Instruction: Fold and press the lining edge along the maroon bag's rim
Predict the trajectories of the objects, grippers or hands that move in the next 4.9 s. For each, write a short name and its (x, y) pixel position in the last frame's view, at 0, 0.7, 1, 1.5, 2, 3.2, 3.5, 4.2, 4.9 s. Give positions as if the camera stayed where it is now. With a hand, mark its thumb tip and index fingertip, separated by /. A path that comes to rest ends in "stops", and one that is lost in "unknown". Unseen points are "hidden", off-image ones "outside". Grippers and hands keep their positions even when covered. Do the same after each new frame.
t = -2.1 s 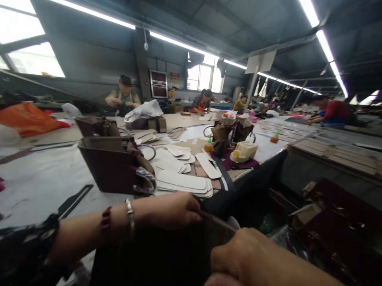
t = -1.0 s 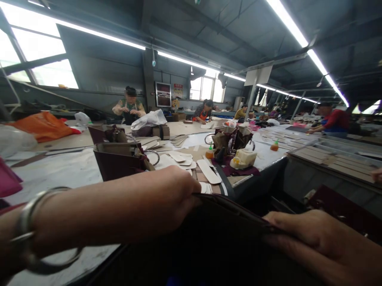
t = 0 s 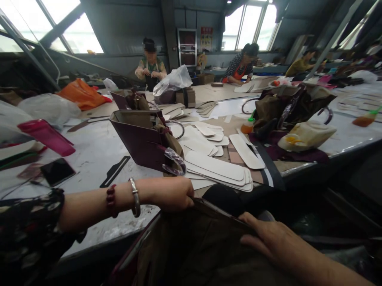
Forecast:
maroon bag with olive lining: (194, 250) (174, 245) (168, 247) (169, 241) (169, 239) (170, 247) (171, 249) (177, 251) (183, 266)
left hand: (190, 204)/(187, 212) (182, 200)/(177, 210) (179, 201)/(175, 208) (176, 202)/(172, 211) (174, 203)/(174, 212) (177, 205)/(180, 211) (178, 205)/(181, 212) (193, 208)/(184, 211) (198, 214)/(188, 219)
right hand: (247, 233)/(242, 225) (207, 203)/(203, 203) (204, 205)/(200, 207) (201, 202)/(203, 202) (185, 200)/(181, 201) (193, 207)/(188, 197) (207, 213)/(204, 211) (220, 222)/(215, 210) (217, 221)/(222, 230)

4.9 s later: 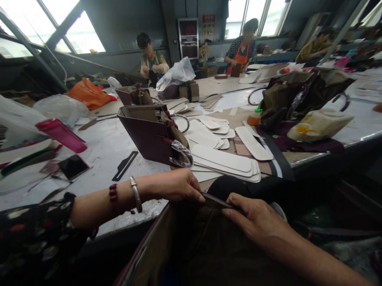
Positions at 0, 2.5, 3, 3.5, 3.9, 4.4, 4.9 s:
maroon bag with olive lining: (194, 248) outside outside outside outside hidden outside
left hand: (207, 201)/(197, 206) (362, 228)/(354, 248) (355, 215)/(343, 229) (352, 239)/(356, 251) (333, 237)/(361, 247) (347, 242)/(371, 262) (283, 237)/(297, 245)

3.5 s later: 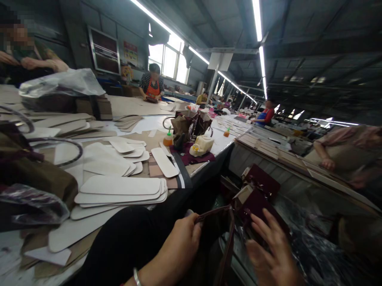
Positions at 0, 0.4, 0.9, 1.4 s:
maroon bag with olive lining: (218, 250) (222, 275) outside outside
left hand: (203, 223)/(207, 229) (194, 229)/(207, 226) (172, 240)/(186, 244) (138, 266)/(151, 264)

